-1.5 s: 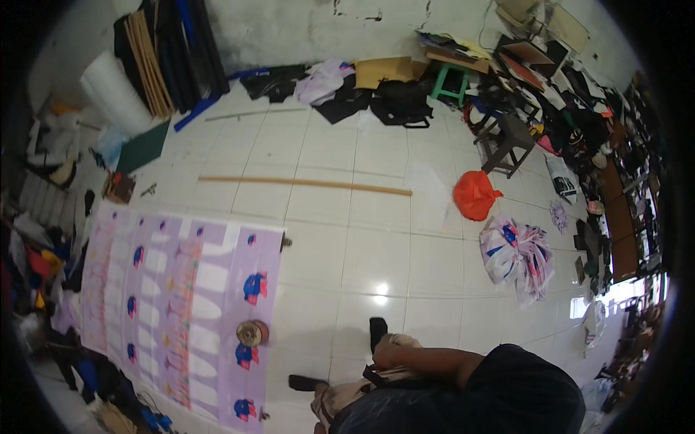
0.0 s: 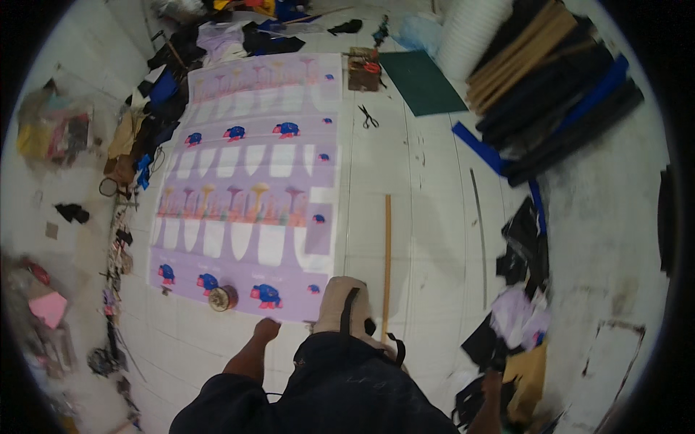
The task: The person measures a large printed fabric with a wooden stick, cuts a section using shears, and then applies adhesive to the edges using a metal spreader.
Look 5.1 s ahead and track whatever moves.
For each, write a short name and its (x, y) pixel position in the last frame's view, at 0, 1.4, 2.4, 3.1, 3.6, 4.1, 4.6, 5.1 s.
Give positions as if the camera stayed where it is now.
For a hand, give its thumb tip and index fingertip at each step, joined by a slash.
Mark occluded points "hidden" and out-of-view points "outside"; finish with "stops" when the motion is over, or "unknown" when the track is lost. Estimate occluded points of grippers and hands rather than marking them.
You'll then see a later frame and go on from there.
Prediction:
large purple printed fabric: (248, 168) (248, 168) (248, 168) (289, 157) (293, 152) (292, 147) stops
left hand: (282, 325)/(277, 325) (419, 157)/(418, 167) (331, 209)/(331, 215) (325, 230)/(318, 245) (326, 224)/(317, 237) (328, 218)/(318, 227) (333, 212)/(322, 216) (331, 219)/(325, 226)
right hand: (482, 373)/(486, 373) (409, 94)/(406, 95) (329, 111)/(329, 112) (329, 109)/(336, 109) (330, 107)/(336, 106) (331, 113)/(327, 107) (327, 118)/(320, 112) (333, 131)/(324, 129)

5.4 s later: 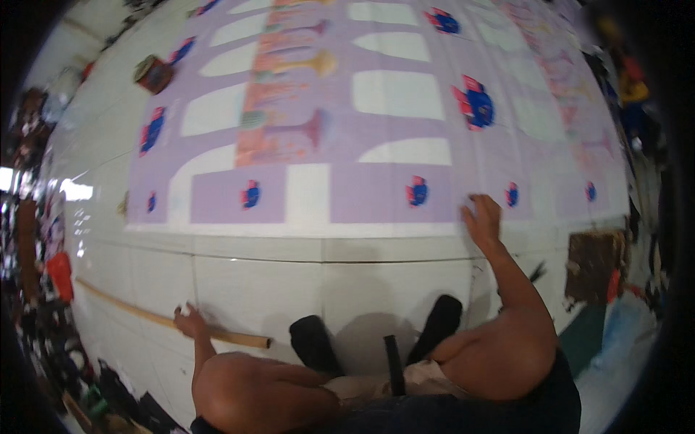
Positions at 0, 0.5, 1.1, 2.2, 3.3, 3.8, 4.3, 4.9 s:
long wooden stick: (150, 316) (150, 313) (111, 296) (242, 137) (293, 84) (336, 38) (333, 74) (475, 83)
left hand: (187, 301)/(178, 305) (188, 314)/(178, 318) (174, 293)/(174, 298) (239, 198)/(220, 187) (225, 191)/(200, 184) (233, 190)/(208, 181) (222, 193)/(205, 186) (208, 225)/(206, 228)
right hand: (465, 208)/(472, 196) (432, 177)/(432, 176) (452, 188)/(454, 180) (353, 278)/(359, 253) (409, 206)/(412, 183) (402, 107)/(405, 90) (406, 173)/(410, 150) (479, 178)/(492, 166)

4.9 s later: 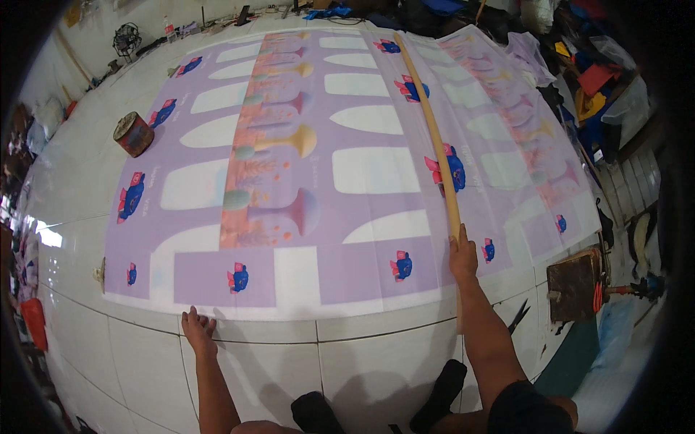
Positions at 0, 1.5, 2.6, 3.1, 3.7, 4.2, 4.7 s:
long wooden stick: (440, 152) (443, 210) (164, 392) stops
large purple printed fabric: (369, 136) (369, 136) (369, 136) (369, 136) (369, 136) (384, 175) (381, 173)
left hand: (190, 309)/(186, 310) (234, 295)/(211, 277) (186, 382)/(189, 385) (222, 320)/(198, 305) (235, 313)/(211, 297) (234, 308)/(204, 293) (241, 312)/(209, 297)
right hand: (450, 240)/(461, 225) (426, 327)/(440, 309) (379, 316)/(376, 306) (453, 296)/(455, 279) (421, 320)/(425, 293) (416, 321)/(419, 294) (414, 324)/(416, 297)

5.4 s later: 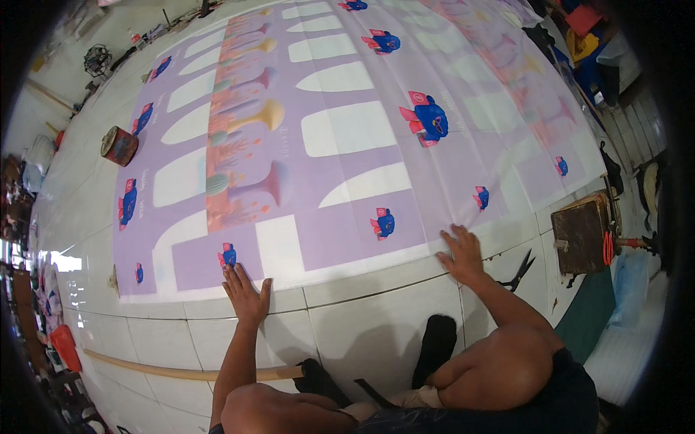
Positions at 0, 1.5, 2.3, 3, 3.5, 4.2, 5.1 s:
large purple printed fabric: (358, 109) (360, 122) (355, 112) (358, 141) (351, 136) (337, 137) (377, 145)
left hand: (268, 281)/(235, 265) outside outside outside (216, 364)/(210, 341) (244, 299)/(227, 289) (237, 287)/(228, 262)
right hand: (440, 256)/(446, 232) (442, 240)/(446, 236) (436, 244)/(440, 242) (435, 248)/(437, 244) (434, 247)/(438, 246) (438, 244)/(444, 243) (491, 288)/(503, 291)

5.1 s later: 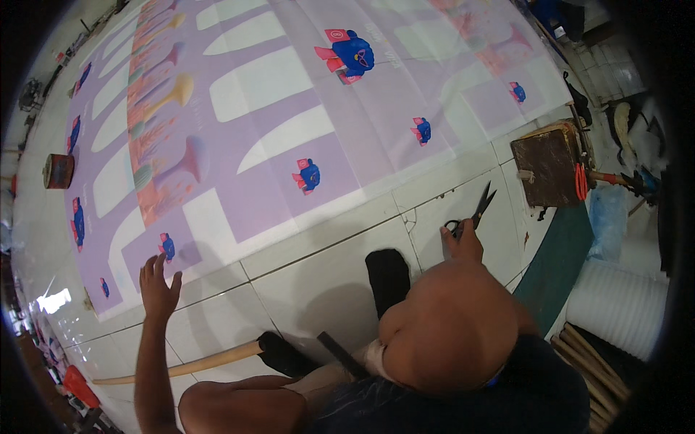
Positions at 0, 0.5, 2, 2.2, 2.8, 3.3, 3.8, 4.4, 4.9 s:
black tailor's shears: (474, 217) (472, 229) (393, 256) (381, 242) (370, 237) (370, 237) (364, 219) (357, 208) (360, 204)
left hand: (179, 277)/(164, 255) (345, 219)/(343, 196) (354, 210)/(354, 201) (353, 212)/(351, 195) (354, 207)/(354, 200) (355, 208)/(356, 202) (355, 210)/(356, 202) (353, 225)/(353, 205) (362, 231)/(356, 200)
right hand: (445, 227)/(461, 229) (453, 236)/(459, 242) (409, 282)/(411, 287) (389, 267)/(394, 273) (375, 262)/(383, 268) (375, 262)/(383, 269) (367, 245)/(379, 254) (361, 230)/(374, 240) (365, 227)/(378, 237)

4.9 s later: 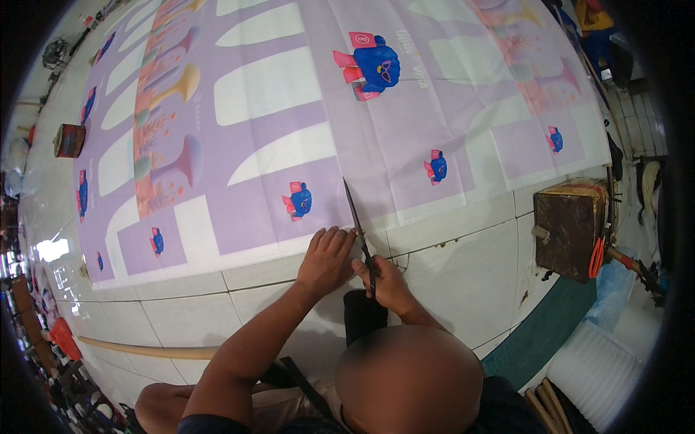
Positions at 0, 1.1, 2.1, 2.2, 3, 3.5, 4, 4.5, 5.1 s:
black tailor's shears: (359, 231) (345, 178) (322, 96) (322, 92) (305, 42) (304, 31) (301, 31) (303, 41) (309, 47)
left hand: (352, 266)/(352, 233) (360, 263)/(353, 236) (361, 269)/(359, 237) (361, 270)/(359, 238) (358, 271)/(360, 239) (361, 269)/(360, 238) (312, 83)/(288, 63) (321, 94)/(293, 74) (322, 100)/(298, 86)
right hand: (354, 264)/(367, 275) (334, 200)/(349, 220) (309, 108)/(329, 131) (308, 105)/(328, 128) (291, 47)/(308, 68) (289, 35)/(305, 55) (288, 37)/(302, 58) (295, 53)/(309, 69) (298, 58)/(310, 68)

